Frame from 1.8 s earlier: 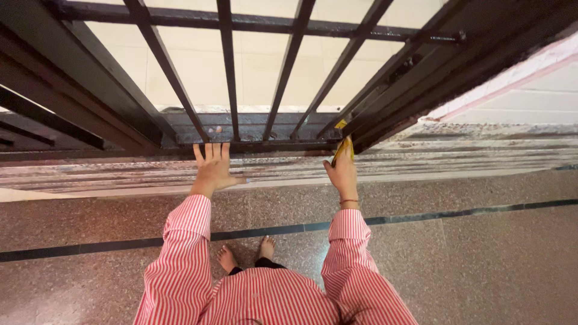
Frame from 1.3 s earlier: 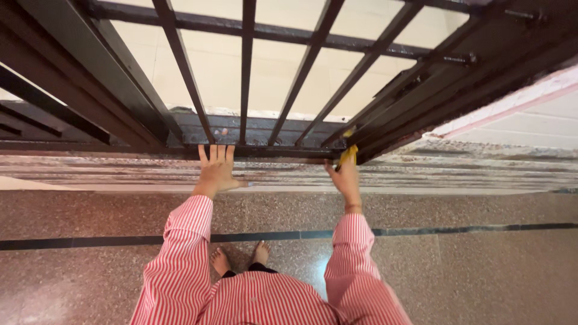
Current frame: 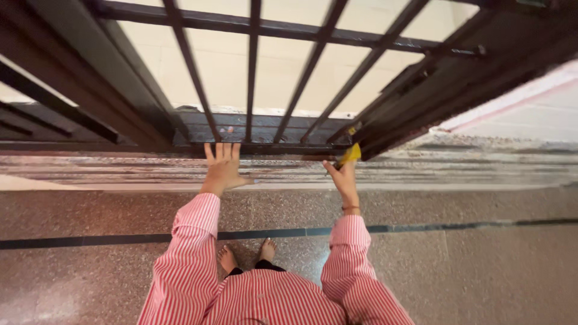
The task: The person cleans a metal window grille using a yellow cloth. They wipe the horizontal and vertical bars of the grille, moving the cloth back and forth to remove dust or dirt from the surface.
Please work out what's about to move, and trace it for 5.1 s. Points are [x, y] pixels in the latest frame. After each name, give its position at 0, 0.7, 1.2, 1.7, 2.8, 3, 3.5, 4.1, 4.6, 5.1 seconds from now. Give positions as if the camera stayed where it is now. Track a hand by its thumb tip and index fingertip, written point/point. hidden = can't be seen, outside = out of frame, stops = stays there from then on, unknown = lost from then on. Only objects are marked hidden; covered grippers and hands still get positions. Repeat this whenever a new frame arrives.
yellow cloth: [350, 153] [345, 158] [348, 158] [353, 146] [356, 143] [355, 151] [353, 151] [433, 117] [483, 77] [498, 70]
left hand: [252, 185]/[235, 141] [256, 167]/[246, 127] [259, 158]/[268, 122] [259, 155]/[267, 121] [260, 153]/[268, 119] [260, 153]/[269, 119] [259, 151]/[268, 117] [263, 147]/[271, 122] stops
right hand: [325, 162]/[337, 149] [331, 170]/[335, 158] [335, 179]/[340, 161] [343, 144]/[352, 141] [345, 137]/[350, 138] [342, 150]/[347, 147] [341, 146]/[343, 148] [412, 119]/[453, 111] [456, 87]/[507, 59] [464, 86]/[480, 71]

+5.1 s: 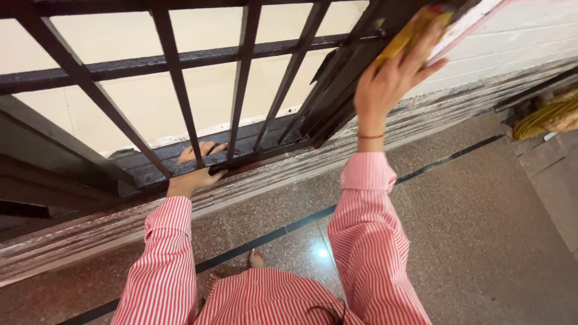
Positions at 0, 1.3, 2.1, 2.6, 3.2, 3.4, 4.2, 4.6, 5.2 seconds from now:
yellow cloth: [406, 36] [400, 43] [386, 62] [381, 69] [416, 37] [370, 86] [419, 34] [370, 82] [369, 81]
left hand: [224, 173]/[223, 145] [241, 164]/[229, 138] [260, 183]/[246, 150] stops
right hand: [384, 57]/[392, 41] [369, 64]/[371, 39] [358, 72]/[371, 48] [357, 71]/[386, 58] [379, 50]/[399, 28] [342, 89]/[360, 72] [369, 42]/[408, 23] [341, 88]/[359, 72] [341, 84]/[366, 68]

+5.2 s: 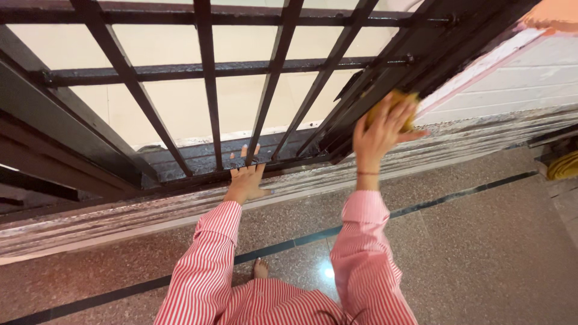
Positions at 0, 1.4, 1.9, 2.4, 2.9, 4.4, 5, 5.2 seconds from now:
yellow cloth: [394, 108] [373, 129] [373, 134] [351, 149] [418, 86] [430, 72] [430, 76] [373, 102]
right hand: [365, 109]/[392, 96] [348, 128]/[371, 120] [348, 132]/[367, 122] [331, 152]/[338, 140] [379, 93]/[390, 74] [386, 77]/[405, 53] [399, 82]/[405, 91] [357, 115]/[359, 96]

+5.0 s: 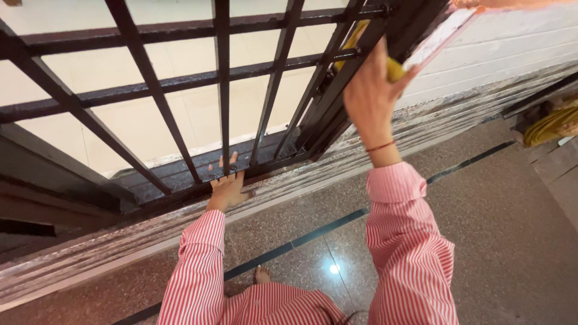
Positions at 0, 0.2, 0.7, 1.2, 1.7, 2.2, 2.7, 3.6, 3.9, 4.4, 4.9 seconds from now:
yellow cloth: [384, 63] [336, 96] [361, 87] [327, 126] [313, 136] [346, 110] [313, 133] [298, 140] [297, 156] [296, 142] [314, 154]
right hand: [356, 73]/[364, 81] [323, 110]/[321, 92] [333, 100]/[339, 83] [325, 131]/[323, 122] [306, 152]/[306, 141] [323, 118]/[323, 106] [303, 145]/[301, 126] [292, 164]/[293, 136] [291, 170]/[297, 145] [293, 158]/[296, 141] [316, 152]/[316, 159]

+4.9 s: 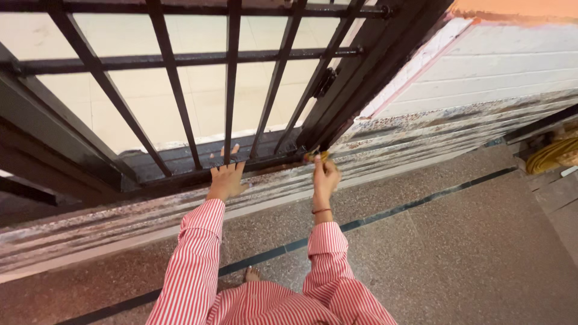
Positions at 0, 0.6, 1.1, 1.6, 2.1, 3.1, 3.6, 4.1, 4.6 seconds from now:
yellow cloth: [317, 157] [298, 144] [302, 140] [303, 142] [295, 148] [304, 145] [330, 105] [316, 129] [342, 94]
left hand: [250, 187]/[244, 155] [268, 157]/[238, 139] [267, 146]/[260, 153] [269, 149]/[255, 157] [268, 148]/[259, 154] [272, 147]/[261, 154] [271, 152]/[258, 156] [273, 152]/[261, 154] [272, 152]/[262, 153]
right hand: [318, 156]/[318, 162] [299, 144]/[305, 133] [317, 144]/[308, 133] [315, 144]/[312, 131] [295, 157]/[294, 151] [315, 142]/[307, 133] [345, 105]/[335, 91] [330, 129]/[326, 117] [354, 101]/[355, 80]

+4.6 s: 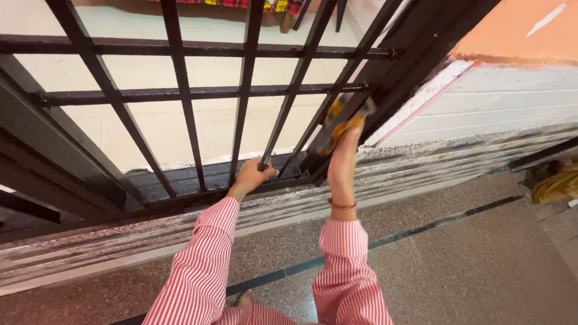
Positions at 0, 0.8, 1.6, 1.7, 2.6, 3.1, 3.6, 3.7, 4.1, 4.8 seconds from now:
yellow cloth: [347, 121] [349, 107] [393, 83] [379, 93] [393, 75] [371, 91] [377, 85] [374, 89] [397, 66] [400, 65]
right hand: [358, 129]/[359, 109] [358, 110]/[372, 92] [389, 99]/[398, 85] [377, 112]/[384, 95] [374, 80]/[407, 65] [354, 95]/[384, 79] [346, 89]/[389, 73] [346, 94]/[383, 77] [366, 70]/[405, 55] [368, 75]/[407, 61]

